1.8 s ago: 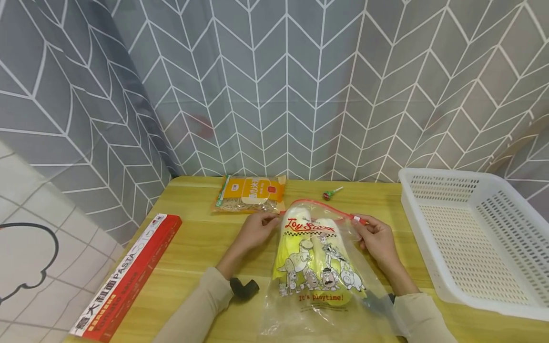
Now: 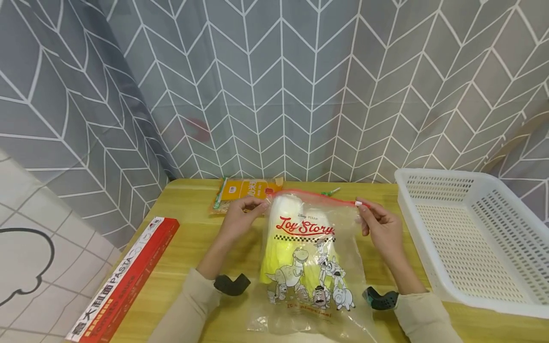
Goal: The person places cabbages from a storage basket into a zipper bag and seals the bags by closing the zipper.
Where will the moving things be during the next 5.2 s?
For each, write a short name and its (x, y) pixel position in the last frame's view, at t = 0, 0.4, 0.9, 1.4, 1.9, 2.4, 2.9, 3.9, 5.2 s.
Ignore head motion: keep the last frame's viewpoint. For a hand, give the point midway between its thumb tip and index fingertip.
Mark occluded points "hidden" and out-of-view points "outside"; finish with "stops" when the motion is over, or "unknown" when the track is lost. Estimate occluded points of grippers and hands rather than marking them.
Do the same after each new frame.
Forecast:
Toy Story zipper bag with cabbages: (309, 259) (301, 248) (295, 225) (286, 231) (277, 235) (275, 237) (278, 242) (280, 247) (285, 243)
left hand: (265, 206) (252, 193) (231, 181) (220, 185) (219, 188) (223, 171) (293, 175) (320, 194) (301, 191)
right hand: (357, 204) (362, 200) (367, 178) (361, 185) (344, 185) (334, 183) (328, 184) (326, 193) (345, 191)

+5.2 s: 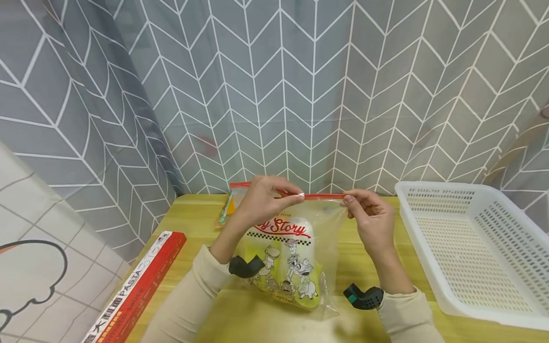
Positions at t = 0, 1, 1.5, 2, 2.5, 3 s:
Toy Story zipper bag with cabbages: (287, 248) (291, 252) (290, 251) (296, 253) (300, 253) hidden
left hand: (302, 198) (307, 210) (300, 206) (290, 203) (283, 203) unknown

